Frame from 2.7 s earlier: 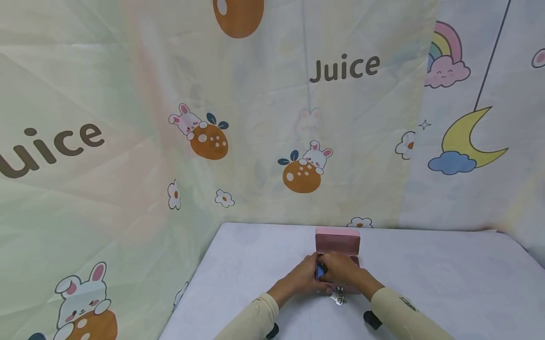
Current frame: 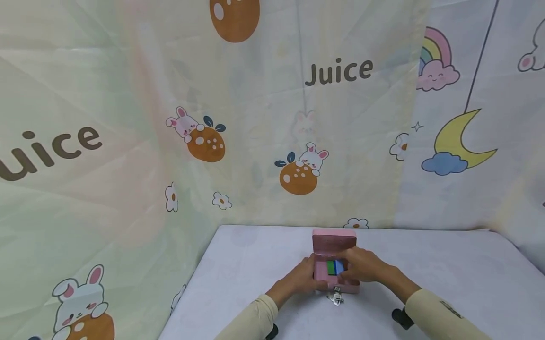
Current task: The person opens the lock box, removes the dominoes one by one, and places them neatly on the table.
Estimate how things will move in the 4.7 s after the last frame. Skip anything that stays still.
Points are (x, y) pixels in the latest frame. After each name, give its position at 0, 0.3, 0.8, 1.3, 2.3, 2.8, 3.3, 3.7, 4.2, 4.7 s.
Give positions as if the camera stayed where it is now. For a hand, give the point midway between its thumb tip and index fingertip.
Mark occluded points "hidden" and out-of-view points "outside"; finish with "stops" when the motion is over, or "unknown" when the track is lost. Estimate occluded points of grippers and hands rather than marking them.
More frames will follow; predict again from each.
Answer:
light blue domino: (339, 267) (345, 266) (351, 268) (357, 267) (371, 271) (372, 276) (371, 279) (372, 280) stops
right hand: (338, 272) (344, 272) (350, 274) (356, 272) (372, 276) (373, 282) (372, 285) (373, 285) (373, 285) (370, 281)

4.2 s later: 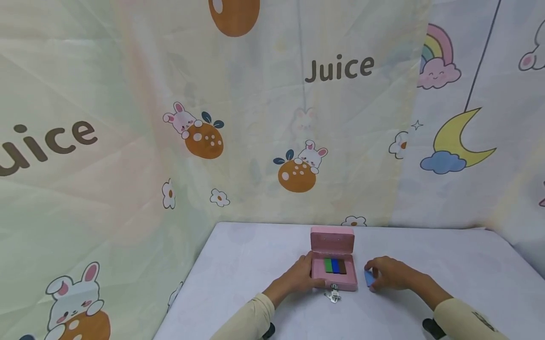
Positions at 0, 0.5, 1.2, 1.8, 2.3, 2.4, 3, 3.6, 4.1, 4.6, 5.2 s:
green domino: (328, 265) (328, 265) (328, 265) (328, 265) (328, 265) (327, 265) (329, 266) (325, 269) (320, 270) (316, 270) (315, 270)
right hand: (371, 283) (367, 279) (347, 273) (335, 274) (333, 272) (333, 272) (331, 272) (326, 276) (321, 273) stops

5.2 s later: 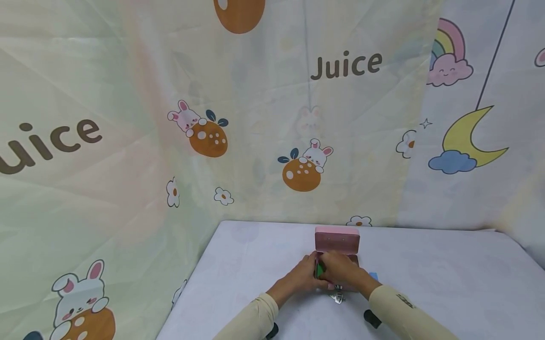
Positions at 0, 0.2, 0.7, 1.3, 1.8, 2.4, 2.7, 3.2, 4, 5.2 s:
green domino: (319, 270) (319, 270) (320, 269) (320, 270) (322, 268) (325, 266) (329, 266) (334, 264) (347, 263) (373, 269)
right hand: (321, 274) (322, 274) (322, 274) (321, 274) (323, 272) (325, 273) (329, 272) (335, 271) (348, 271) (374, 275)

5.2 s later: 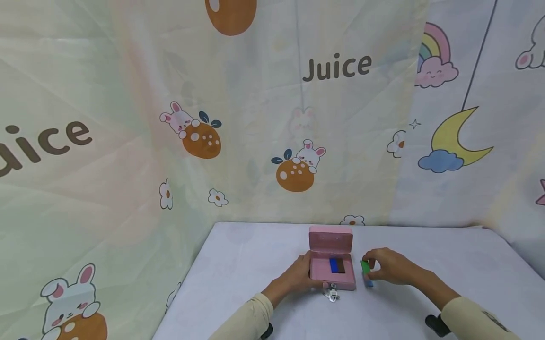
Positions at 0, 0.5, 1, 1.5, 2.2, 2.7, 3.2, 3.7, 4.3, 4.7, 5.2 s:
green domino: (365, 267) (379, 272) (380, 277) stops
right hand: (367, 273) (380, 278) (380, 281) (379, 283) (379, 281) (370, 274) (350, 271) (343, 273) (342, 273) (342, 272) (337, 271)

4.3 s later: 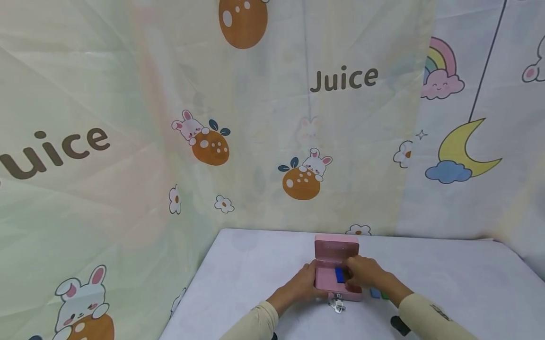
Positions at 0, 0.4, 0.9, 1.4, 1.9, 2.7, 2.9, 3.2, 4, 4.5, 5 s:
dark blue domino: (340, 275) (340, 275) (334, 276) (330, 277) (324, 280) (319, 277) stops
brown domino: (347, 274) (345, 274) (341, 273) (337, 275) (331, 276) (326, 275) (327, 275) (327, 275) (330, 274) stops
right hand: (348, 282) (348, 281) (343, 280) (337, 282) (328, 283) (323, 280) (324, 280) (325, 281) (327, 281) stops

